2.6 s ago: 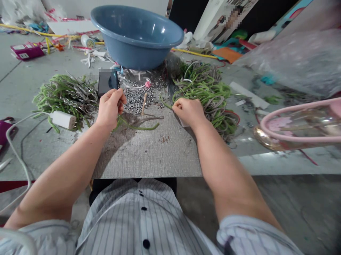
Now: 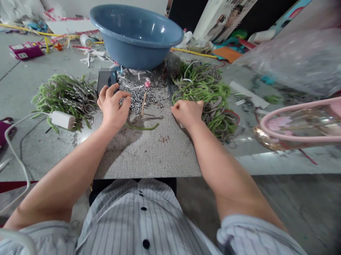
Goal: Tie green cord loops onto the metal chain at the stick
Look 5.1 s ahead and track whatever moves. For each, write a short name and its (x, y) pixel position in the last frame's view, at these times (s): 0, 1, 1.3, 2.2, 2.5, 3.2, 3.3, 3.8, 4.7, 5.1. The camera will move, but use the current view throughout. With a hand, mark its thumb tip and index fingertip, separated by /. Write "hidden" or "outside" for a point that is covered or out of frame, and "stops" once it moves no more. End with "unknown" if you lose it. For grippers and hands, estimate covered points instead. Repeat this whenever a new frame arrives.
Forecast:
thin metal wire: hidden (167, 95) (165, 95) (164, 80) (168, 78) (173, 97) (171, 102) (172, 98) (168, 107) (158, 108)
left hand: (127, 100)/(130, 98) (128, 104)/(131, 101) (129, 104)/(133, 102) (153, 120)/(150, 124) (151, 117)/(148, 122) (154, 124)/(148, 131) (154, 125)/(149, 131) (155, 133)/(150, 138) (156, 129)/(154, 129) (148, 108)/(151, 110)
right hand: (175, 107)/(174, 113) (168, 107)/(173, 110) (168, 110)/(171, 112) (144, 138)/(146, 141) (146, 128)/(145, 124) (161, 106)/(160, 110) (163, 103)/(162, 108) (163, 103)/(162, 107) (172, 102)/(169, 109) (165, 107)/(162, 109)

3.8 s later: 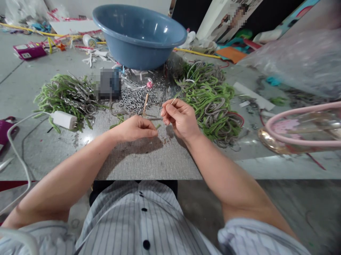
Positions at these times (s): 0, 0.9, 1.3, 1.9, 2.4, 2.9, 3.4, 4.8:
thin metal wire: (175, 99) (170, 108) (161, 109) (183, 126) (165, 114) (172, 104) (160, 118) (174, 120)
left hand: (157, 134)/(152, 139) (158, 130)/(155, 130) (150, 109)/(153, 111) (151, 112)/(153, 111) (152, 123)/(155, 124) (151, 130)/(150, 136) (161, 125)/(158, 131) (149, 115)/(153, 90)
right hand: (166, 104)/(164, 108) (175, 103)/(171, 110) (168, 108)/(164, 110) (151, 122)/(147, 124) (154, 117)/(157, 120) (150, 122)/(154, 124) (163, 112)/(163, 117) (157, 114)/(153, 115)

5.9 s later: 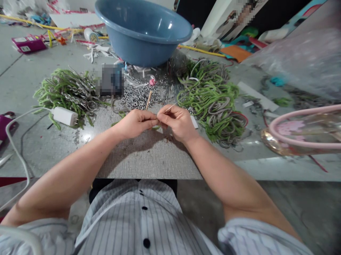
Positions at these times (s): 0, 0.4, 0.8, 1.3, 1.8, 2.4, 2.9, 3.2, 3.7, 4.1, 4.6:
thin metal wire: (170, 108) (171, 112) (158, 116) (153, 114) (157, 116) (163, 118) (159, 110) (155, 112) (155, 114) (156, 115) (155, 117)
left hand: (158, 122)/(155, 130) (160, 117)/(159, 121) (139, 91)/(150, 95) (146, 112)/(155, 93) (153, 119)/(152, 122) (163, 120)/(160, 128) (162, 112)/(158, 120) (160, 110)/(154, 119) (159, 110)/(151, 121) (158, 116)/(153, 124) (155, 122)/(153, 127)
right hand: (156, 116)/(159, 118) (177, 100)/(177, 105) (164, 106)/(169, 110) (156, 117)/(156, 119) (156, 115)/(158, 120) (167, 108)/(168, 112) (162, 112)/(158, 116) (155, 118)/(148, 117) (154, 119)/(148, 122) (154, 119)/(150, 121) (156, 121)/(148, 119)

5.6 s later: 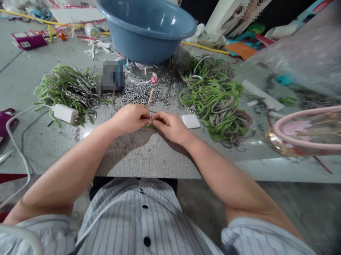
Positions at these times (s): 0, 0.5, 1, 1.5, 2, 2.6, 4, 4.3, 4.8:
thin metal wire: (150, 119) (149, 122) (153, 124) (152, 124) (154, 119) (158, 118) (158, 115) (157, 115) (155, 117)
left hand: (147, 121)/(145, 124) (144, 127)/(143, 131) (144, 127)/(146, 133) (146, 128)/(147, 133) (151, 123)/(147, 127) (160, 119)/(154, 122) (161, 112)/(153, 123) (160, 111)/(152, 122) (158, 116)/(152, 124)
right hand: (151, 123)/(151, 124) (151, 128)/(151, 130) (152, 129)/(150, 131) (154, 130)/(152, 131) (152, 123)/(154, 123) (160, 113)/(160, 121) (158, 114)/(160, 124) (158, 113)/(158, 122) (155, 116)/(158, 123)

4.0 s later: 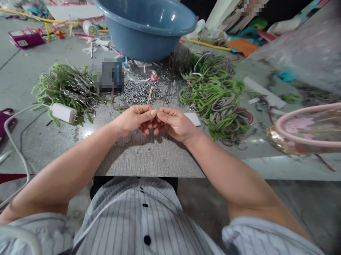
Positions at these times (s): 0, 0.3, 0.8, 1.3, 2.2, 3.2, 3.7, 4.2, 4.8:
left hand: (161, 110)/(153, 122) (160, 110)/(151, 121) (157, 114)/(151, 123) (162, 117)/(153, 124) (161, 114)/(153, 120) (159, 111)/(152, 120) (157, 111)/(152, 120) (158, 119)/(149, 127) (157, 116)/(148, 123)
right hand: (157, 113)/(159, 122) (157, 111)/(157, 121) (154, 115)/(157, 122) (157, 114)/(158, 121) (158, 113)/(157, 125) (159, 111)/(156, 121) (160, 115)/(159, 123) (154, 120)/(156, 126) (157, 118)/(161, 124)

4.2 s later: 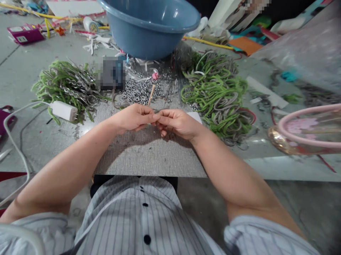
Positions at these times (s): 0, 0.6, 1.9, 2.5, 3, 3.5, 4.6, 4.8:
thin metal wire: (157, 117) (159, 113) (151, 120) (152, 118) (156, 111) (160, 109) (158, 111) (158, 112)
left hand: (160, 118)/(151, 126) (159, 115)/(150, 122) (145, 121)/(144, 121) (145, 122)/(145, 120) (152, 113)/(148, 118) (160, 110)/(153, 115) (163, 111)/(153, 121) (160, 111)/(154, 122)
right hand: (156, 118)/(158, 125) (159, 116)/(163, 123) (154, 124)/(155, 123) (156, 126)/(156, 124) (154, 114)/(161, 111) (164, 112)/(163, 115) (158, 111)/(160, 122) (158, 111)/(160, 121)

